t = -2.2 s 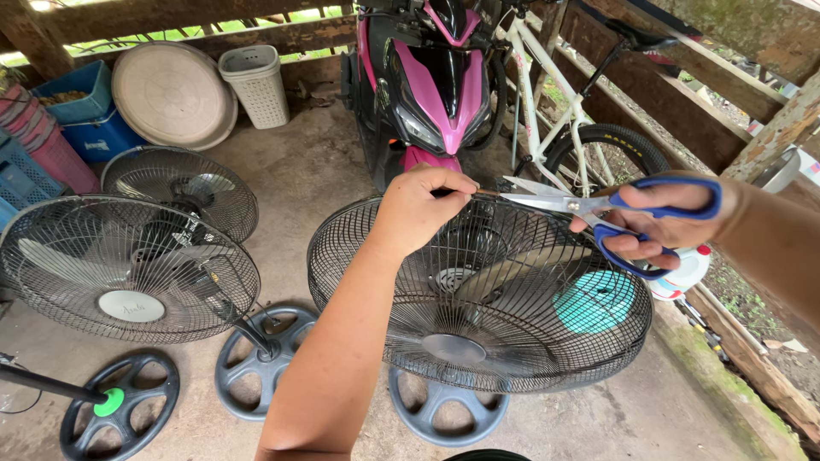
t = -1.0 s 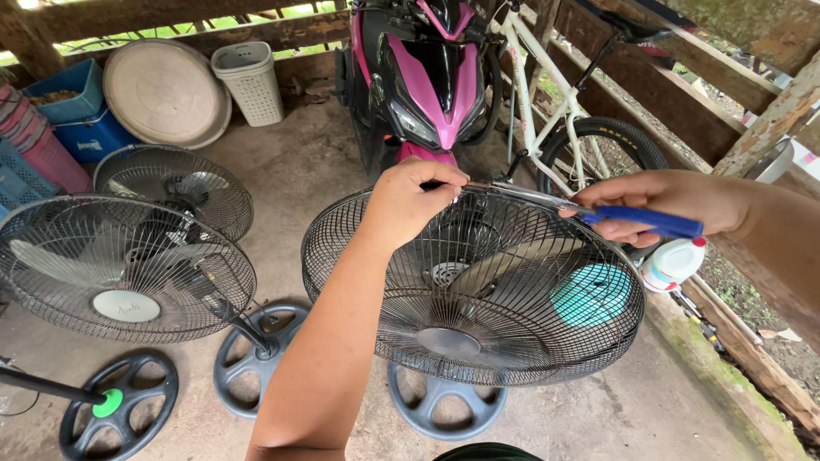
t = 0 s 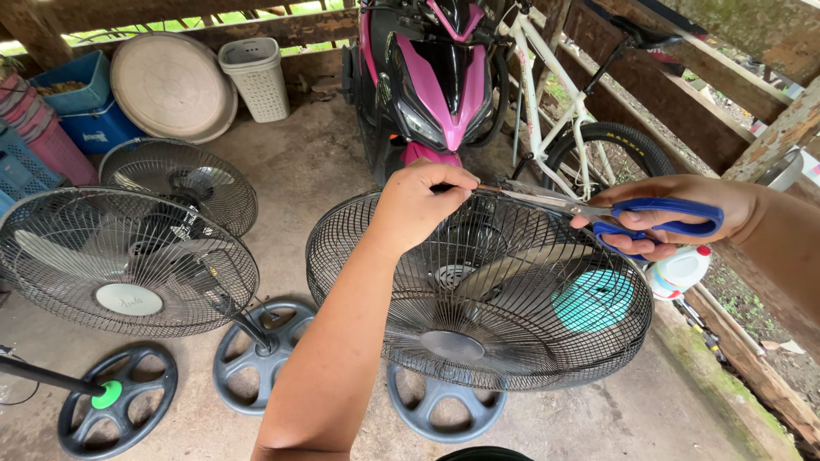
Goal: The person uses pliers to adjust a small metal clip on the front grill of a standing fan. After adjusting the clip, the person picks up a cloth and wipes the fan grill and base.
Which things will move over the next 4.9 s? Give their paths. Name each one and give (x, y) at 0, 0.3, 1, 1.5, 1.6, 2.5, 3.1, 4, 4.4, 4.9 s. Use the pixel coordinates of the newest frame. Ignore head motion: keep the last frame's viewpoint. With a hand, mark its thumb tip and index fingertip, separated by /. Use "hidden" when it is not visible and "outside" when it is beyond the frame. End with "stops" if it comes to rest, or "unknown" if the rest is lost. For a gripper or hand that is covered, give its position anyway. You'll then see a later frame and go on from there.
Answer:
blue-handled scissors: (605, 213) (602, 212) (604, 207) (581, 210) (582, 215) (591, 198) (585, 197) (585, 200) (589, 208) (587, 210)
right hand: (625, 219)/(576, 226) (624, 219)/(578, 225) (632, 215)/(578, 227) (602, 239)/(570, 194) (597, 250)/(567, 196) (596, 236)/(576, 187) (612, 231)/(577, 181) (612, 232)/(574, 183) (613, 239)/(594, 178) (602, 243)/(590, 192)

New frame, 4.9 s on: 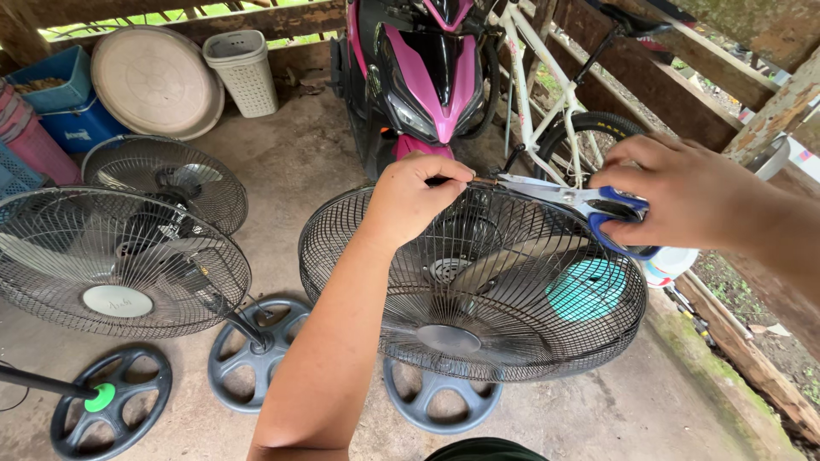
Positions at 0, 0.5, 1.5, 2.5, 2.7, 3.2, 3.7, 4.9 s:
right hand: (598, 235)/(587, 183) (605, 226)/(597, 197) (607, 216)/(582, 192) (619, 215)/(585, 184) (612, 213)/(575, 195) (602, 234)/(567, 172) (625, 241)/(587, 189) (614, 209)/(591, 194)

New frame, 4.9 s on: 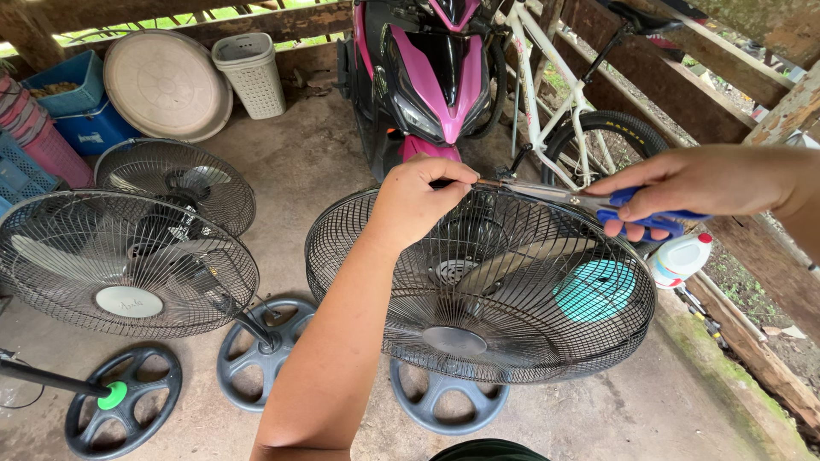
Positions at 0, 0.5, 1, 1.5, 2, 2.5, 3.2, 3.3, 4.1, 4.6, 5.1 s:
right hand: (620, 210)/(597, 195) (605, 228)/(575, 182) (620, 231)/(598, 194) (605, 230)/(590, 206) (604, 221)/(583, 190) (596, 241)/(569, 204) (614, 223)/(587, 193) (615, 213)/(584, 189) (622, 209)/(598, 193) stops

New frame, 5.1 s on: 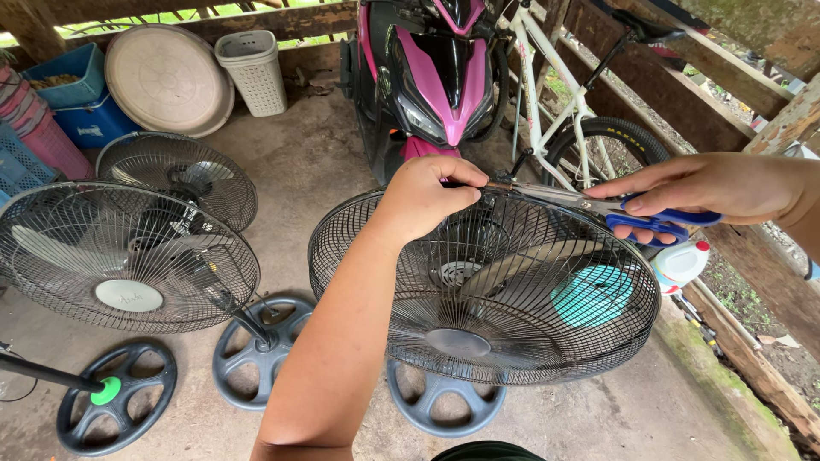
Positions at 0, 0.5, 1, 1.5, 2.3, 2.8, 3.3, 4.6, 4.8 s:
blue-handled scissors: (607, 209) (597, 193) (597, 208) (601, 194) (585, 208) (605, 202) (602, 204) (565, 221) (524, 258)
thin black fan guard ring: (484, 277) (486, 278) (492, 274) (487, 273) (496, 272) (544, 436) stops
left hand: (476, 197)/(482, 182) (472, 189)/(475, 179) (472, 188)/(475, 177) (484, 187)/(477, 166) (493, 186)/(485, 181) (499, 198)/(500, 191) (498, 185)/(500, 178) (450, 213)/(452, 206) (425, 235)/(424, 221)
right hand: (627, 205)/(595, 194) (612, 216)/(577, 177) (602, 252)/(576, 208) (618, 220)/(595, 190) (600, 234)/(582, 203) (617, 219)/(596, 193) (622, 230)/(603, 199) (575, 257)/(564, 215) (539, 292)/(528, 255)

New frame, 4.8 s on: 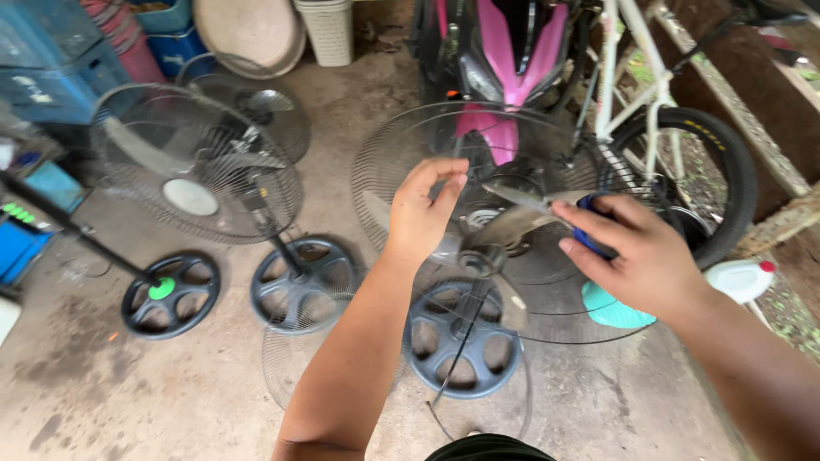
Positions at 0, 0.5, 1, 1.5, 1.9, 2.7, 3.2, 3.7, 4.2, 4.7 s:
blue-handled scissors: (556, 213) (399, 254) (245, 302) (76, 294) outside outside outside outside outside outside
left hand: (461, 179)/(463, 164) (321, 266)/(316, 249) (168, 357)/(142, 336) (10, 374)/outside outside outside outside outside outside outside
right hand: (565, 249)/(560, 209) (411, 279)/(405, 242) (268, 316)/(255, 285) (110, 307)/(100, 278) outside outside outside outside outside outside

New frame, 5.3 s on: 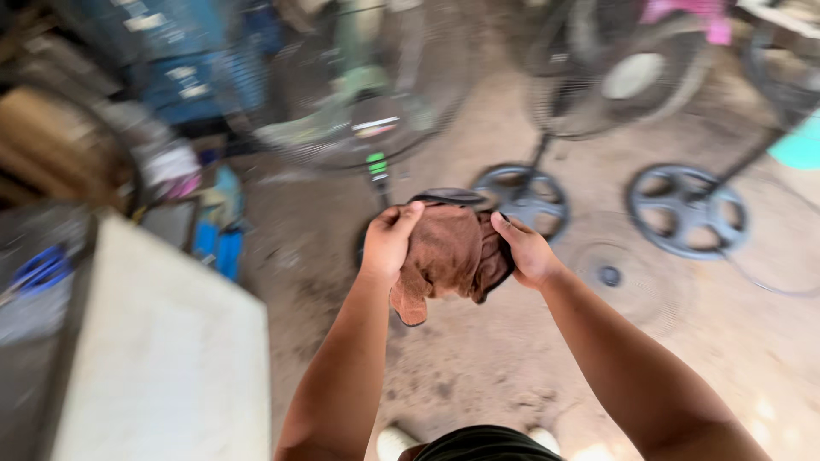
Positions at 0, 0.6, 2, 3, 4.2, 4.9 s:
round wire front fan grill: (610, 275) (610, 275) (610, 275) (610, 275) (610, 275) (590, 296)
gray and brown cloth: (448, 252) (657, 279) outside outside (673, 282) (687, 269)
left hand: (416, 205)/(422, 214) (577, 205)/(588, 209) (798, 210)/(798, 210) (784, 184)/(763, 180) (644, 245)/(636, 240) (620, 326)/(609, 315)
right hand: (497, 214)/(477, 219) (769, 288)/(714, 261) outside outside (651, 294)/(660, 275) (684, 273)/(686, 269)

